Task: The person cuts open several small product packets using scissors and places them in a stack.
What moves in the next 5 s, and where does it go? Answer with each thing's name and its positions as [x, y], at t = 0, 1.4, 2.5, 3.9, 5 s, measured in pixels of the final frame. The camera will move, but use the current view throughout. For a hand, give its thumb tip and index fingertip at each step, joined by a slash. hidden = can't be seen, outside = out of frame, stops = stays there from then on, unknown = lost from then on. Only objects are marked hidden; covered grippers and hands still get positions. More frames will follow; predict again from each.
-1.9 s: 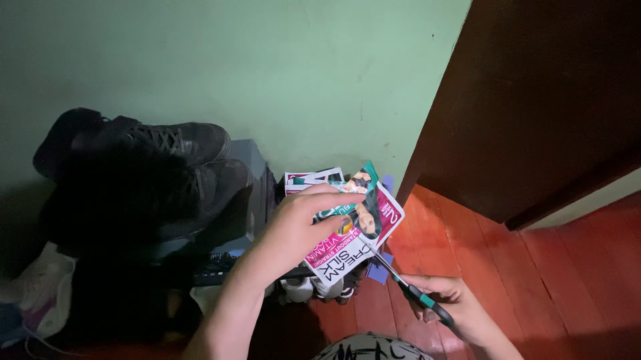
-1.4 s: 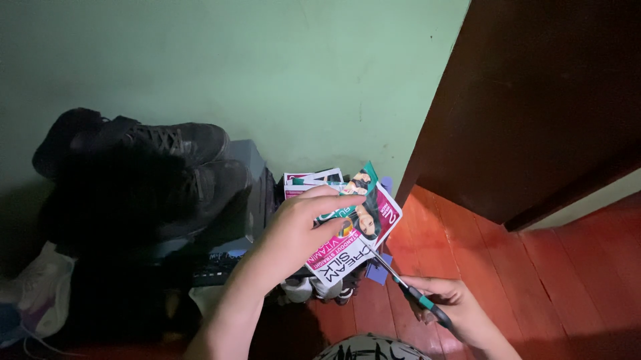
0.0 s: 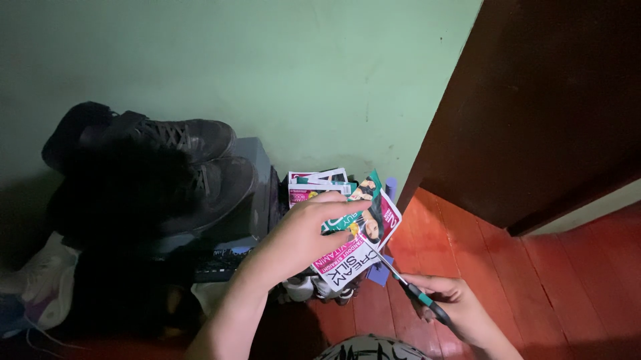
black and teal scissors: [404, 283] [407, 285] [408, 283] [405, 270] [395, 266]
Cream Silk packet with green promo strip: [357, 237] [371, 244] [371, 243] [340, 256] [317, 263]
left hand: [349, 241]/[369, 203] [367, 254]/[385, 211] [355, 246]/[379, 212] [340, 242]/[354, 211] [315, 253]/[305, 232]
right hand: [417, 304]/[403, 275] [420, 321]/[404, 278] [421, 307]/[406, 275] [422, 293]/[406, 267] [409, 285]/[396, 267]

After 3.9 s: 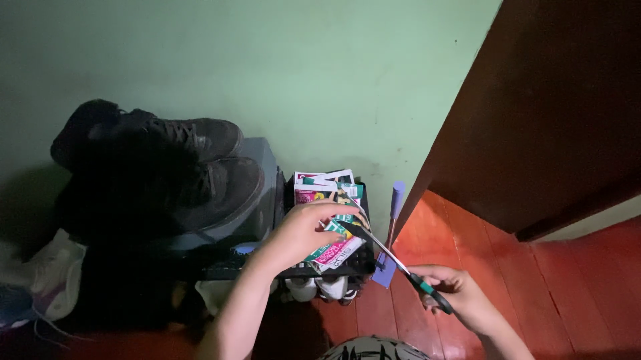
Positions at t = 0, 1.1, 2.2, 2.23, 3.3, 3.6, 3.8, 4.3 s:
black and teal scissors: [407, 272] [397, 268] [382, 274] [383, 273] [405, 277] [406, 282] stops
Cream Silk packet with green promo strip: [339, 238] [318, 256] [326, 243] stops
pink and white Cream Silk packet: [319, 197] [319, 197] [327, 203] [329, 202] [368, 199] [381, 205] [393, 205] [407, 209]
left hand: [342, 240]/[357, 209] [317, 254]/[309, 232] [323, 206]/[325, 183] [323, 206]/[324, 185] [342, 197]/[351, 166] [348, 202]/[359, 164] [350, 204]/[366, 191] [356, 211]/[372, 198]
right hand: [423, 295]/[408, 269] [410, 287]/[398, 268] [387, 282]/[381, 280] [387, 281]/[383, 281] [419, 310]/[404, 275] [417, 307]/[405, 278] [422, 309]/[409, 275] [422, 311]/[408, 279]

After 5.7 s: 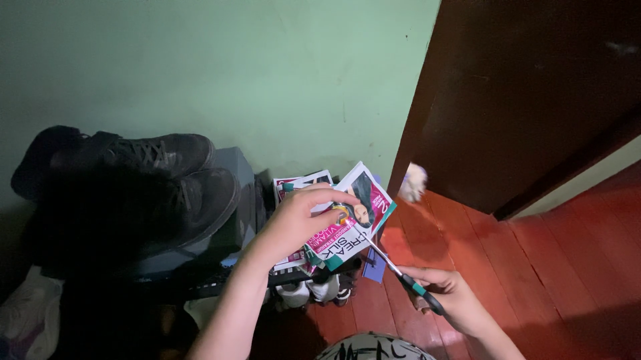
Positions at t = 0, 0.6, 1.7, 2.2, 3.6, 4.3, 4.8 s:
black and teal scissors: [400, 274] [398, 276] [395, 274] [393, 275] [383, 268] [370, 267] [377, 265]
pink and white Cream Silk packet: [349, 217] [354, 226] [349, 237] [350, 236] [319, 264] [303, 275] [314, 266]
left hand: [343, 215]/[355, 201] [348, 237]/[362, 214] [350, 245]/[364, 214] [351, 245]/[363, 212] [351, 255]/[361, 224] [328, 256]/[334, 234] [322, 248]/[316, 229]
right hand: [414, 295]/[399, 267] [413, 297]/[398, 270] [411, 294]/[394, 269] [406, 292]/[392, 270] [398, 288]/[382, 263] [384, 278]/[374, 268] [387, 273]/[381, 270]

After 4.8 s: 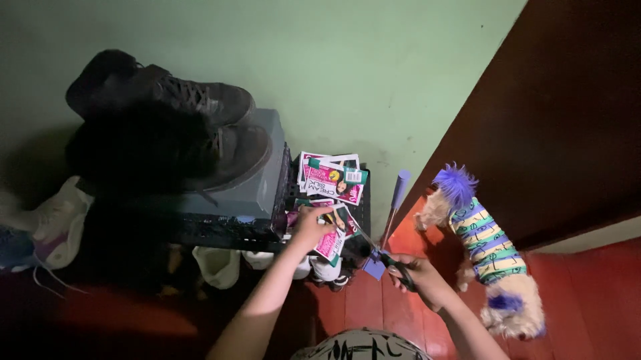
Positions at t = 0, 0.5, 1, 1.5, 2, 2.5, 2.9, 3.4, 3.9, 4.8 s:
black and teal scissors: [384, 258] [378, 255] [376, 254] [382, 251] [399, 254] [398, 266] [400, 267] [407, 268] stops
pink and white Cream Silk packet: [333, 232] [339, 235] [334, 210] stops
Cream Silk packet with barcode tab: [335, 182] [335, 182] [335, 182] [342, 184] [360, 182] [368, 198] [378, 204] [387, 207] [392, 207] [395, 210]
left hand: [332, 229]/[331, 210] [308, 209]/[310, 207] [318, 202]/[317, 182] [335, 185]/[339, 167] [350, 176]/[357, 148] [359, 193]/[370, 177] [370, 200]/[386, 183] [380, 202]/[396, 185] [381, 201]/[399, 184] [387, 207]/[406, 190]
right hand: [392, 268]/[386, 264] [385, 263]/[378, 254] [381, 260]/[374, 255] [386, 258]/[379, 251] [403, 279]/[396, 253] [409, 292]/[398, 265] [412, 295]/[401, 267] [415, 298]/[405, 268] [425, 294]/[405, 267] [423, 294]/[407, 266]

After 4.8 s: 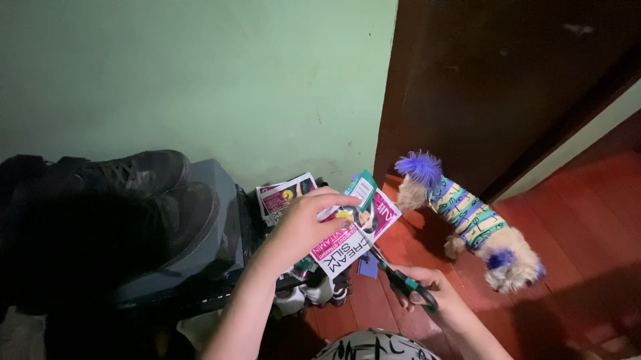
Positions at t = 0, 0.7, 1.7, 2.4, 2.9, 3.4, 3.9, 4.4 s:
Cream Silk packet with barcode tab: [354, 227] [354, 228] [345, 207] [328, 219] [324, 212] [335, 220] [338, 223] [338, 225]
left hand: [346, 225]/[358, 203] [346, 228]/[358, 203] [321, 208]/[333, 163] [299, 207]/[317, 208] [311, 221]/[322, 198] [323, 232]/[340, 190] [329, 233]/[345, 189] [331, 233]/[349, 190]
right hand: [410, 291]/[389, 267] [405, 300]/[392, 269] [407, 294]/[390, 268] [401, 286]/[380, 262] [414, 285]/[372, 272] [403, 282]/[375, 263] [402, 299]/[380, 265] [413, 285]/[367, 270]

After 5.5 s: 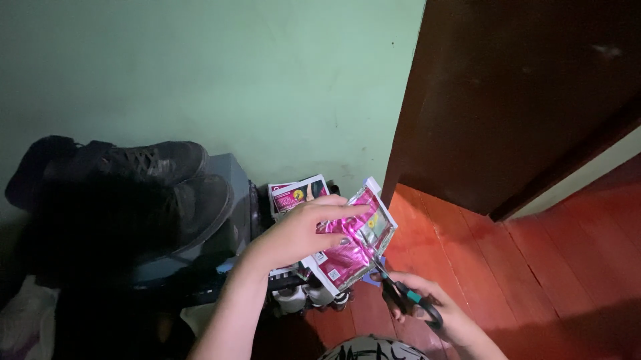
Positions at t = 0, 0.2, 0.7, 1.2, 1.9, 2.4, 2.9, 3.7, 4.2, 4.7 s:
black and teal scissors: [392, 283] [391, 283] [390, 282] [390, 279] [389, 278] [392, 283] [396, 283] [392, 262] [368, 264] [351, 265]
Cream Silk packet with barcode tab: [352, 238] [354, 241] [357, 240] [357, 239] [356, 238] [357, 250] [365, 254] [333, 244] [300, 241] [304, 243]
left hand: [340, 246]/[370, 209] [342, 246]/[372, 209] [346, 253]/[377, 211] [347, 250]/[375, 208] [342, 251]/[370, 211] [338, 254]/[373, 225] [352, 257]/[379, 229] [320, 239]/[335, 217] [287, 232]/[289, 231] [306, 210]/[294, 184]
right hand: [416, 306]/[383, 276] [419, 310]/[381, 280] [404, 308]/[384, 274] [401, 298]/[385, 273] [405, 296]/[389, 272] [405, 301]/[389, 277] [411, 301]/[393, 275] [406, 275]/[389, 261] [374, 271]/[366, 265] [351, 264]/[344, 258]

